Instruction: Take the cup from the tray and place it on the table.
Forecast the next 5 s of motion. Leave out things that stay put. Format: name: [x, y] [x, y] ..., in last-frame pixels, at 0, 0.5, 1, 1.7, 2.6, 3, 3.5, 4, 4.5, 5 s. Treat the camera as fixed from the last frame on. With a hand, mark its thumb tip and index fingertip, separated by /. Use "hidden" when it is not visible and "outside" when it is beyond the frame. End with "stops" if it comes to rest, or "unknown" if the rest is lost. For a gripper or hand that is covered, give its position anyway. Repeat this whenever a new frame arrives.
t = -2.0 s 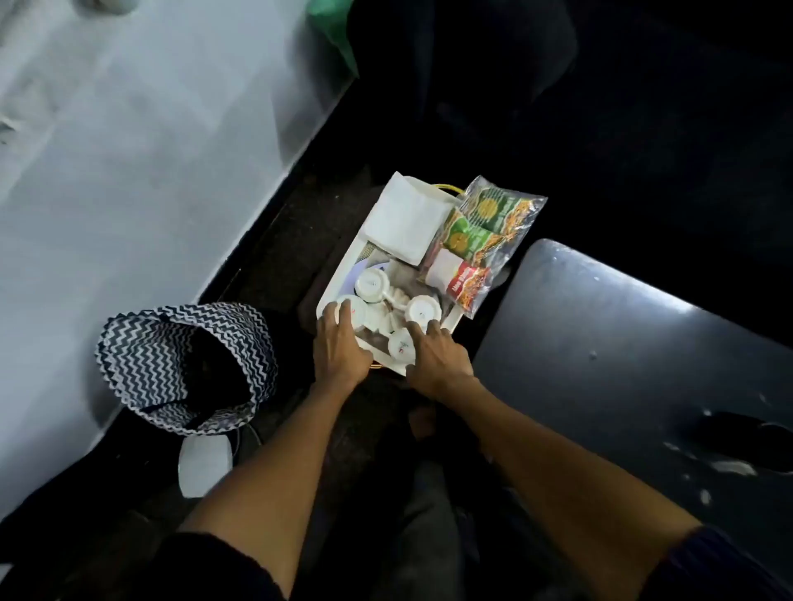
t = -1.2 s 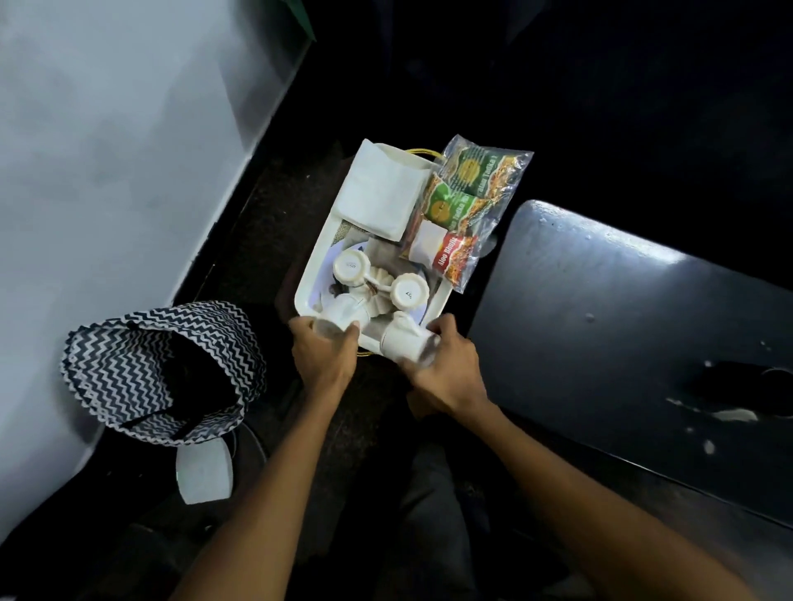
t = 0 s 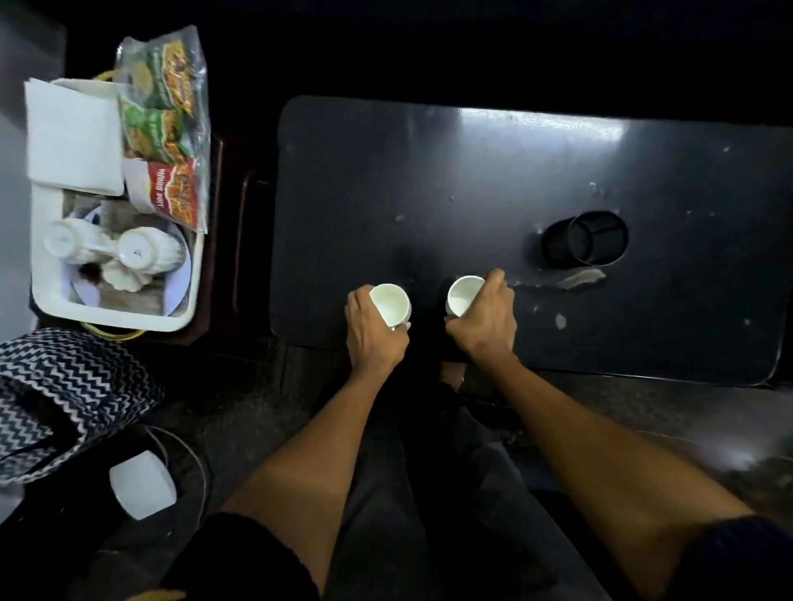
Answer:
plain white mug: [389, 306] [399, 289] stops
patterned white teacup: [74, 240] [74, 240] [74, 240] [74, 240] [76, 238] [84, 256] [278, 247] [379, 234] [401, 227] [406, 235]
patterned white teacup: [150, 250] [150, 250] [150, 250] [150, 250] [135, 254] [141, 258] [349, 241] [473, 229] [467, 230] [468, 235]
left hand: [409, 327]/[375, 293] [412, 311]/[388, 272] [408, 311]/[393, 265] [367, 307]/[341, 256] [100, 267]/[68, 219] [96, 255]/[70, 266] [302, 264]/[265, 241] [392, 252]/[365, 228] [408, 250]/[391, 218] [386, 243]/[412, 204]
right hand: [444, 321]/[481, 286] [435, 309]/[477, 280] [459, 322]/[475, 272] [412, 305]/[424, 246] [163, 281]/[125, 238] [137, 281]/[169, 238] [329, 261]/[362, 229] [447, 237]/[492, 212] [443, 249]/[487, 218] [484, 259]/[459, 217]

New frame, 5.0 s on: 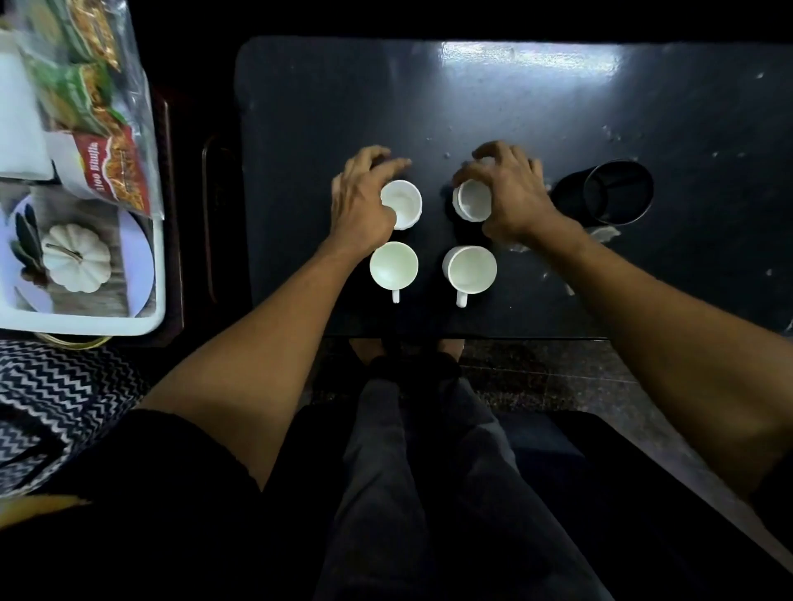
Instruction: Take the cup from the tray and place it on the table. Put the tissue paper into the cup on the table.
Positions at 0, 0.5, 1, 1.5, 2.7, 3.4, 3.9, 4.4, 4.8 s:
white tissue paper: [22, 114] [22, 114] [22, 114] [22, 114] [22, 114] [22, 114] [22, 114] outside outside
left hand: [377, 216]/[403, 167] [422, 205]/[383, 174] [428, 220]/[373, 179] [421, 223]/[393, 180] [413, 223]/[373, 174] [84, 230]/[78, 201] [7, 215]/[4, 190] outside/[0, 177] outside/[14, 219]
right hand: [489, 226]/[459, 179] [456, 217]/[492, 178] [459, 220]/[491, 186] [460, 223]/[490, 198] [455, 227]/[489, 188] [81, 197]/[92, 147] [5, 198]/[7, 152] [3, 173]/[5, 147] [0, 262]/outside

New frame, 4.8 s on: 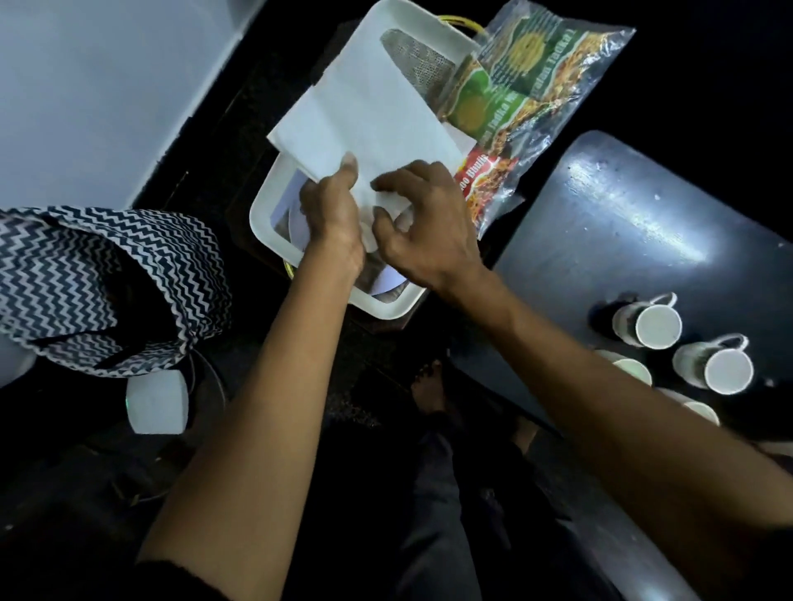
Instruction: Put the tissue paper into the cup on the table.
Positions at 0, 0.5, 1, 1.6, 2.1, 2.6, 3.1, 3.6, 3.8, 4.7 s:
white tissue paper: [365, 130] [585, 278] outside outside outside outside outside outside outside outside
black holder cup: outside outside outside outside outside outside [792, 425] [781, 423] [786, 423] [787, 390]
left hand: [353, 166]/[362, 169] [591, 315]/[601, 298] outside outside outside outside outside outside outside outside
right hand: [383, 215]/[382, 190] [666, 314]/[677, 297] outside outside outside outside outside outside outside outside

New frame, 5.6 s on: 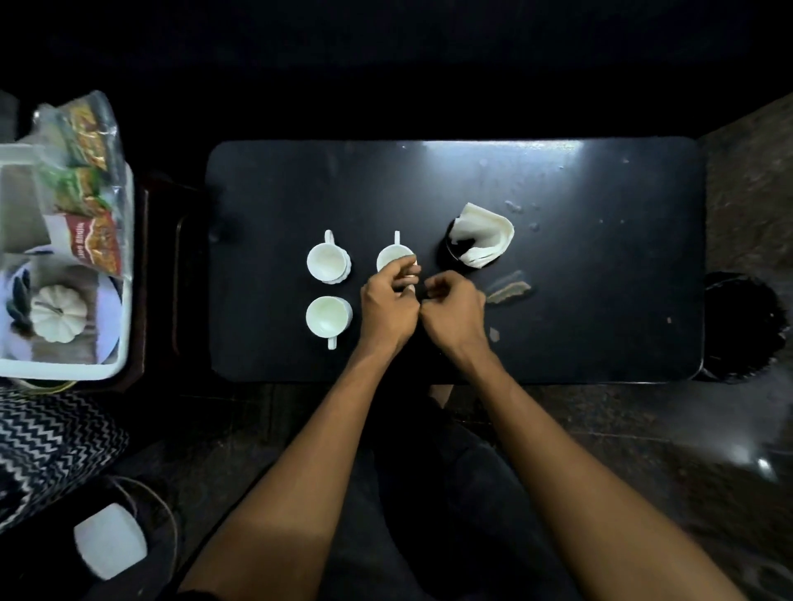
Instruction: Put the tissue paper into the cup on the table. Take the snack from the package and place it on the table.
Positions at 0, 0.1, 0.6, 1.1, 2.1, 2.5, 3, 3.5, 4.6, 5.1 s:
clear zip bag: [81, 183] [81, 183] [81, 183] [85, 180] [207, 297] [188, 383] [106, 331] [199, 333] [152, 387] [135, 286]
dark green snack packet: [74, 136] [74, 136] [74, 136] [82, 138] [154, 233] [194, 302] [101, 241] [203, 212] [178, 289] [204, 233]
light green snack packet: [74, 190] [74, 190] [74, 190] [79, 190] [149, 309] [158, 387] [98, 330] [181, 303] [129, 374] [190, 285]
red snack packet: [84, 240] [84, 240] [84, 240] [93, 245] [196, 390] [217, 461] [209, 406] [259, 386] [183, 445] [177, 352]
left hand: [404, 294]/[413, 263] [376, 294]/[388, 264] [115, 265]/[119, 234] [96, 277]/[50, 232] [157, 348]/[171, 327] [188, 420]/[213, 401] [130, 380]/[171, 346] [148, 378]/[147, 330] outside/[20, 330] outside
right hand: [424, 303]/[422, 289] [388, 289]/[386, 282] [107, 250]/[119, 237] [69, 218]/[85, 213] [165, 302]/[193, 273] [31, 432]/[28, 433] outside [65, 441]/[135, 257] unknown

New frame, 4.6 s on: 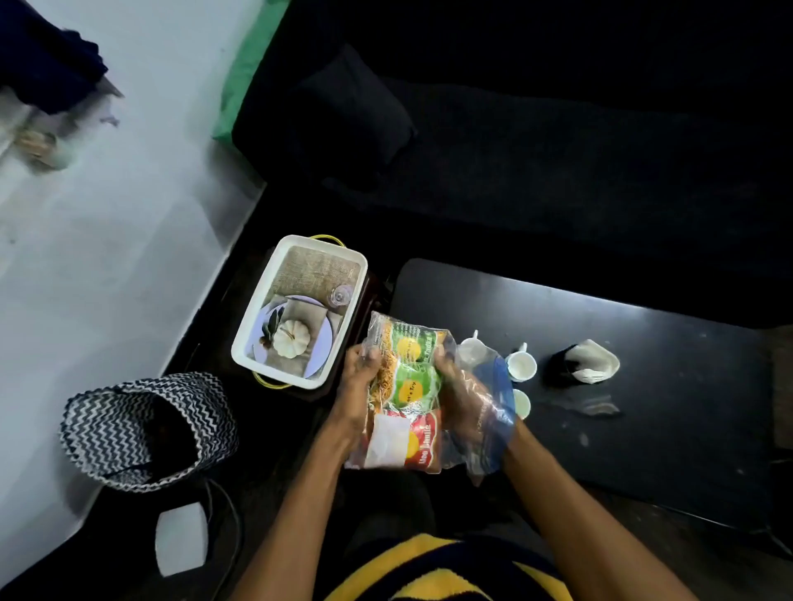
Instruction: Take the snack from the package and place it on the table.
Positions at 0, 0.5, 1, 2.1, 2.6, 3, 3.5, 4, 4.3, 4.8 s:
clear zip bag: [428, 397] [390, 335] [416, 318] [414, 295] [412, 277] [399, 271] [406, 346] [521, 386] [650, 417] outside
dark green snack packet: [408, 346] [404, 312] [407, 301] [417, 306] [422, 303] [414, 305] stops
light green snack packet: [409, 387] [403, 343] [419, 316] [465, 309] [455, 306] [471, 305] stops
red snack packet: [400, 440] [378, 384] [402, 361] [428, 335] [429, 334] stops
left hand: [381, 350]/[386, 351] [315, 312]/[332, 321] [394, 326]/[383, 298] [407, 300]/[408, 303] [410, 290]/[417, 286] [387, 270]/[396, 277] [410, 327]/[407, 318] [518, 373]/[525, 358] [654, 414]/[672, 418] outside

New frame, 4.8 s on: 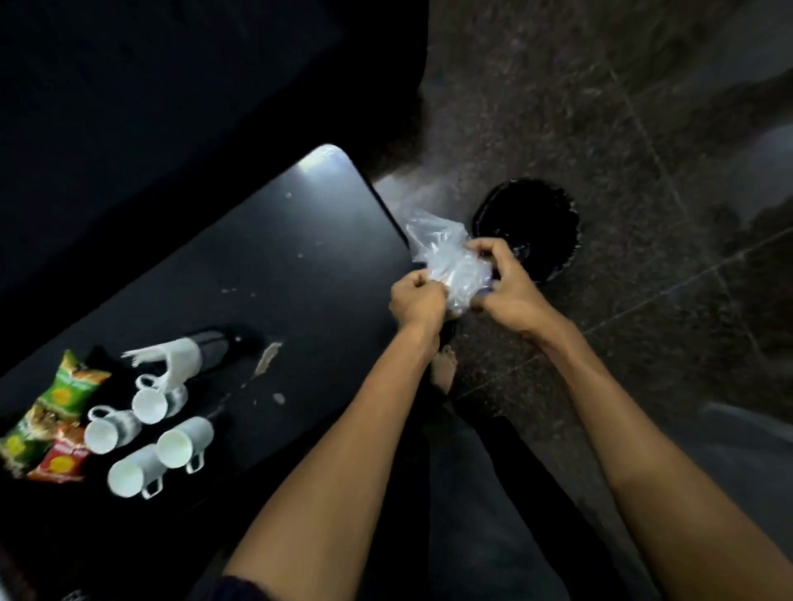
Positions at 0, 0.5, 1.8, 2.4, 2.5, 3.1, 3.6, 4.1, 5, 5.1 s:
clear zip bag: [449, 260] [521, 238] [497, 267] [497, 267] [497, 267] hidden hidden hidden hidden hidden
dark green snack packet: [25, 440] [25, 440] [25, 440] [25, 440] [25, 440] [27, 438] [47, 406] [52, 378] [91, 364] [91, 367]
light green snack packet: [72, 385] [72, 385] [72, 385] [72, 385] [72, 385] [64, 384] [90, 349] [102, 330] [100, 344] [99, 345]
left hand: [440, 297]/[451, 281] [502, 262]/[491, 251] [231, 383]/[240, 363] [23, 535]/[21, 520] [30, 525]/[27, 512] [1, 478]/outside [33, 430]/[8, 423] [34, 380]/outside [77, 393]/[42, 354] [65, 394]/[43, 355]
right hand: [464, 308]/[463, 251] [527, 262]/[525, 252] [247, 367]/[237, 347] [5, 500]/outside outside [56, 396]/[63, 367] [85, 363]/[91, 318] [99, 348]/[83, 304] [93, 369]/[88, 321] [91, 370]/[86, 321]

